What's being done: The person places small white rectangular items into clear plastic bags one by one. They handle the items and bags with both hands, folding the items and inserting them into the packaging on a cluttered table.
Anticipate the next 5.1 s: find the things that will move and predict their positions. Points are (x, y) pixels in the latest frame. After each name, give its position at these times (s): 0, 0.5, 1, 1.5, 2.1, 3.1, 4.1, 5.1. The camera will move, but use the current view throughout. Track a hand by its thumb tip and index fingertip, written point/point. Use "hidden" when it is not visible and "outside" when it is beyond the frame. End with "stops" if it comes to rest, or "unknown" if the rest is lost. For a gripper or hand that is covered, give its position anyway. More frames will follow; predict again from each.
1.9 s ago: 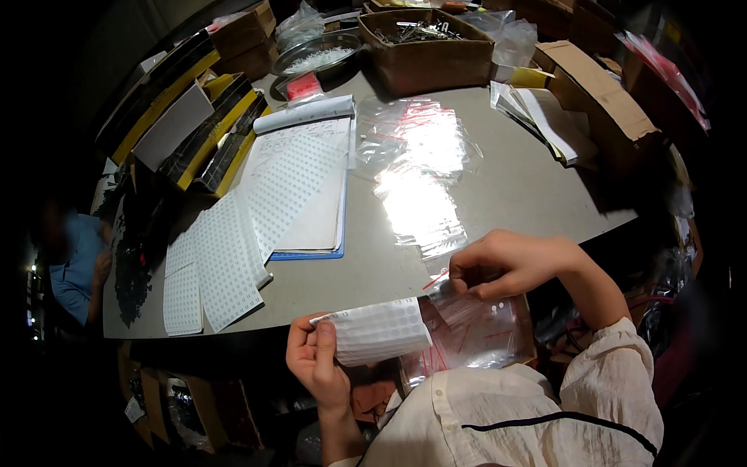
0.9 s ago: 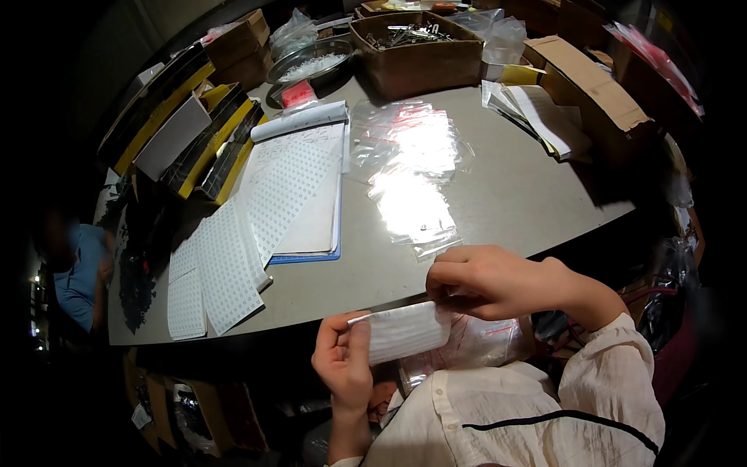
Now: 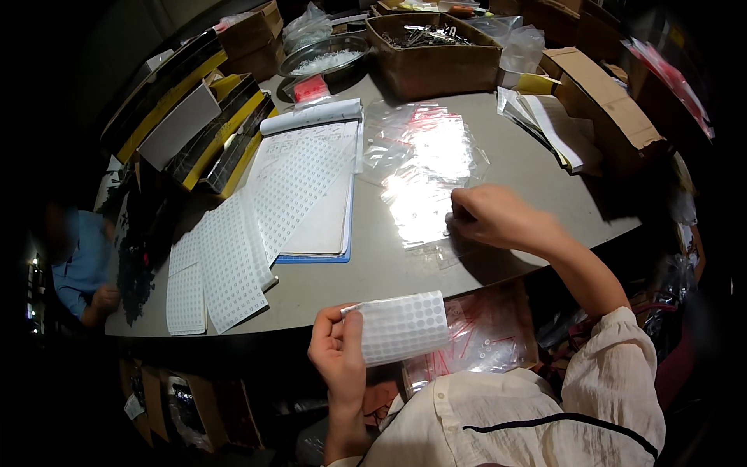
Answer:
white sticker sheet: (398, 328) (395, 327) (399, 318) (437, 334) (432, 323) (442, 342) (435, 323) (399, 338)
clear zip bag: (444, 248) (474, 283) hidden hidden hidden hidden hidden hidden
clear zip bag: hidden (431, 231) (477, 293) hidden hidden hidden hidden hidden
clear zip bag: hidden hidden hidden hidden hidden (440, 223) (466, 262) hidden
clear zip bag: hidden hidden hidden hidden hidden hidden (434, 226) (465, 280)
left hand: (352, 316)/(354, 313) (348, 318)/(349, 314) (347, 318)/(350, 310) (407, 317)/(401, 322) (396, 305)/(395, 309) (407, 318)/(405, 327) (396, 296)/(395, 300) (345, 316)/(355, 314)
right hand: (461, 229)/(469, 212) (453, 216)/(451, 204) (489, 281)/(491, 234) (456, 319)/(442, 302) (446, 222)/(443, 213) (457, 327)/(437, 306) (487, 249)/(499, 224) (490, 296)/(494, 268)

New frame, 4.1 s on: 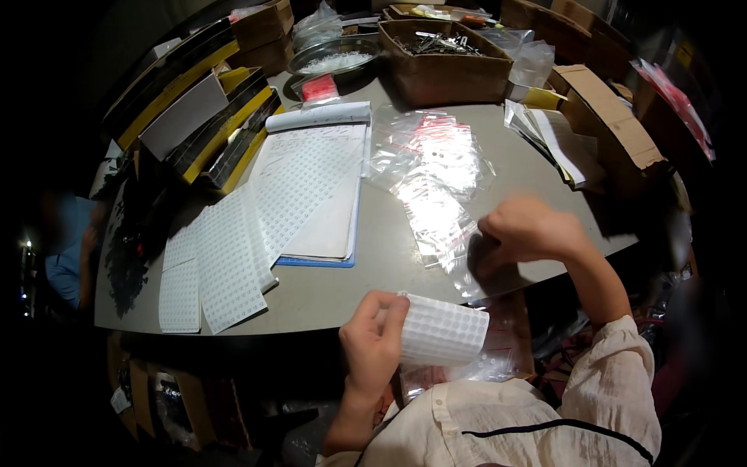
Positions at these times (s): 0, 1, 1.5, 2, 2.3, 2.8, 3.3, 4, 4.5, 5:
white sticker sheet: (439, 330) (405, 344) (452, 344) (437, 336) (415, 343) (411, 344) (416, 339) (441, 337) (450, 333) (448, 340)
clear zip bag: (441, 233) (470, 289) hidden hidden hidden hidden hidden hidden hidden hidden
clear zip bag: hidden (456, 220) (456, 220) (456, 235) (467, 288) (472, 296) hidden hidden hidden hidden
left hand: (402, 302)/(400, 306) (351, 320)/(361, 318) (422, 318)/(419, 320) (399, 309)/(400, 312) (371, 317)/(376, 320) (362, 324)/(369, 324) (355, 325)/(365, 325) (426, 339)/(411, 328) (432, 345)/(418, 321) (438, 346)/(435, 321)
right hand: (493, 260)/(505, 235) (495, 306)/(500, 279) (447, 319)/(445, 300) (466, 252)/(458, 233) (494, 282)/(488, 273) (479, 238)/(491, 217) (468, 342)/(459, 312) (469, 333)/(467, 316) (488, 322)/(459, 308) (477, 351)/(468, 320)

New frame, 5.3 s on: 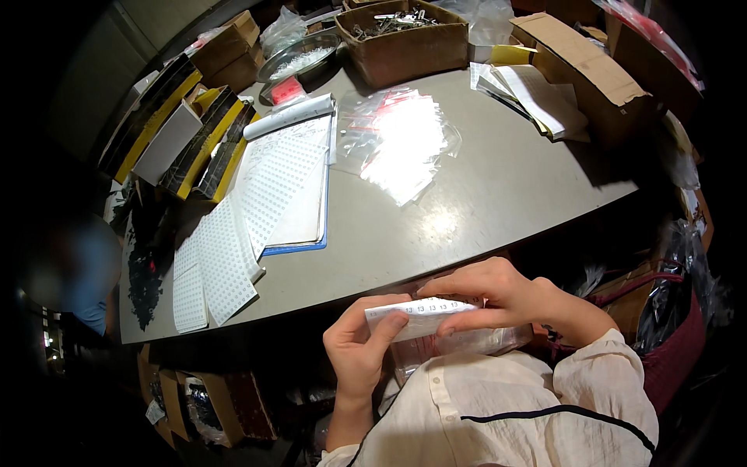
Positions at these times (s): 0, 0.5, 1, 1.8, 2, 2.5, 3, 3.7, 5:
white sticker sheet: (420, 316) (434, 321) (427, 305) (413, 290) (403, 285) (391, 278) (357, 272) (360, 269) (372, 278)
clear zip bag: hidden hidden hidden hidden hidden (361, 180) (361, 180) (428, 206) hidden
left hand: (402, 314)/(399, 300) (406, 319)/(405, 309) (402, 314)/(399, 305) (391, 274)/(388, 268) (387, 270)/(384, 267) (375, 258)/(371, 256) (331, 264)/(331, 264) (327, 258)/(327, 256) (349, 265)/(342, 262)
right hand: (446, 332)/(426, 296) (455, 319)/(433, 298) (458, 304)/(440, 284) (443, 263)/(423, 243) (425, 254)/(414, 244) (420, 249)/(401, 242) (469, 234)/(455, 220) (469, 216)/(476, 192) (425, 250)/(428, 225)

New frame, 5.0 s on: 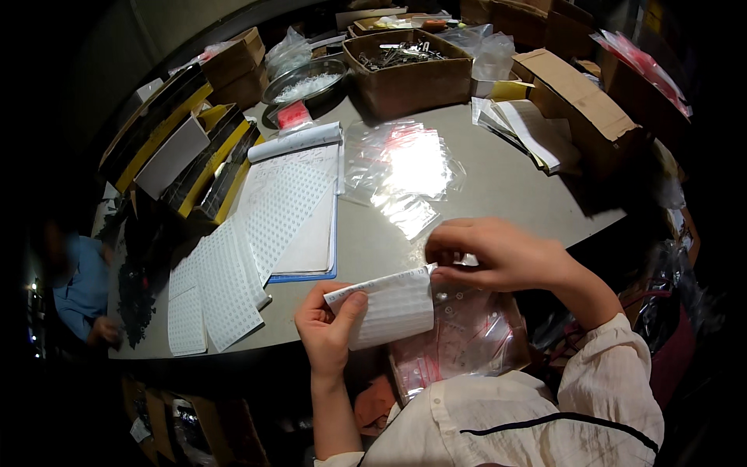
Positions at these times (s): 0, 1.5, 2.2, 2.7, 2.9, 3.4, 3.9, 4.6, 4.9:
white sticker sheet: (385, 308) (379, 300) (369, 298) (366, 297) (367, 300) (367, 295) (367, 298) (362, 301) (355, 306)
clear zip bag: hidden (411, 214) (443, 272) (443, 280) hidden hidden hidden hidden hidden
clear zip bag: hidden hidden hidden (420, 228) (428, 267) (431, 269) hidden hidden hidden
clear zip bag: hidden hidden hidden hidden (440, 220) (440, 216) (430, 269) (434, 280) hidden
clear zip bag: hidden hidden hidden hidden hidden hidden (440, 213) (437, 241) (439, 246)
left hand: (361, 295)/(354, 293) (354, 285)/(350, 284) (335, 291)/(331, 290) (328, 293)/(326, 290) (329, 292)/(326, 290) (328, 291)/(326, 289) (329, 293)/(325, 289) (319, 297)/(316, 292) (304, 293)/(305, 294)
right hand: (438, 282)/(439, 257) (426, 221)/(425, 213) (455, 268)/(458, 225) (450, 244)/(448, 220) (464, 284)/(469, 261) (461, 240)/(461, 225) (455, 269)/(456, 233) (453, 242)/(435, 226) (452, 252)/(433, 234)

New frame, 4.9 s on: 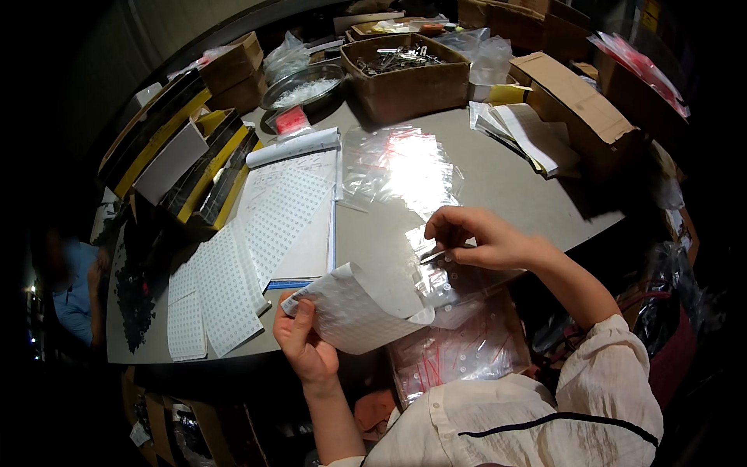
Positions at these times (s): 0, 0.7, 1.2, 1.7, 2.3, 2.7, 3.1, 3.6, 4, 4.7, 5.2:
white sticker sheet: (354, 312) (351, 314) (373, 305) (393, 321) (388, 314) (389, 314) (386, 312) (383, 314) (381, 310) (375, 309) (375, 307)
clear zip bag: (438, 251) (440, 272) hidden hidden hidden hidden hidden hidden hidden hidden hidden
clear zip bag: hidden (440, 214) (440, 214) (440, 214) (440, 214) (435, 234) (435, 242) (451, 290) hidden hidden hidden
clear zip bag: hidden hidden hidden hidden hidden hidden hidden (437, 227) (451, 245) (460, 276) (460, 276)
clear zip bag: hidden hidden hidden hidden hidden hidden hidden hidden hidden (420, 190) (426, 209)
left hand: (303, 300)/(304, 300) (299, 301)/(301, 297) (326, 297)/(331, 287) (361, 300)/(365, 286) (348, 286)/(367, 290) (343, 288)/(364, 289) (338, 286)/(360, 290) (328, 293)/(349, 294) (321, 290)/(344, 290) (314, 289)/(338, 293) (313, 288)/(338, 292)
right hand: (450, 257)/(431, 240) (445, 272)/(426, 251) (462, 284)/(448, 239) (386, 289)/(374, 276) (421, 233)/(413, 226) (451, 243)/(453, 238) (454, 240)/(460, 220) (456, 269)/(458, 244) (463, 246)/(460, 236) (435, 228)/(433, 195) (439, 246)/(445, 219)

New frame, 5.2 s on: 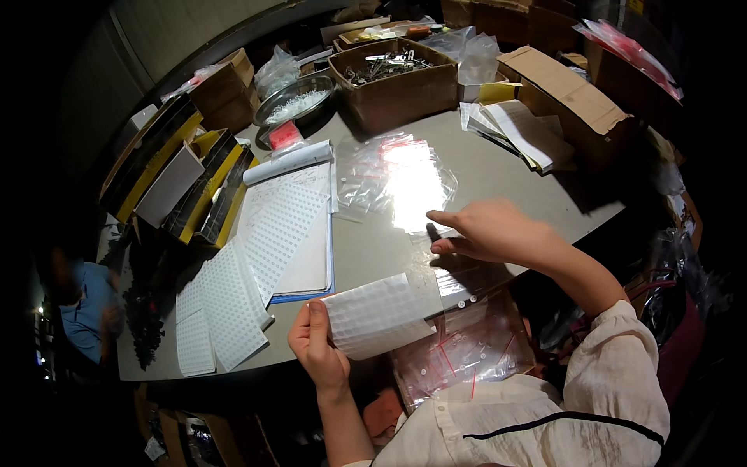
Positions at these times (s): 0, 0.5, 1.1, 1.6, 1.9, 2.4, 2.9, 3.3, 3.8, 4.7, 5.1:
white sticker sheet: (373, 316) (377, 320) (372, 313) (431, 335) (445, 331) (432, 325) (379, 307) (380, 309) (373, 311) (382, 309) (400, 324)
clear zip bag: (420, 216) (449, 257) (460, 271) hidden hidden hidden hidden hidden hidden hidden hidden
clear zip bag: hidden hidden hidden (425, 219) (425, 219) (425, 219) (421, 217) (446, 264) (454, 287) hidden hidden
left hand: (312, 302)/(337, 303) (317, 301)/(341, 303) (314, 300)/(335, 297) (397, 310)/(398, 316) (407, 310)/(414, 303) (399, 285)/(412, 282) (332, 282)/(345, 281) (325, 287)/(339, 285) (313, 290)/(328, 288) (317, 293)/(330, 291) (367, 319)/(366, 318)
right hand: (435, 253)/(440, 224) (455, 250)/(450, 240) (471, 250)/(462, 208) (433, 310)/(424, 290) (434, 303)/(424, 289) (431, 296)/(430, 290) (435, 214)/(434, 208) (464, 258)/(462, 247) (475, 285)/(482, 260) (452, 288)/(455, 269) (426, 314)/(422, 298)

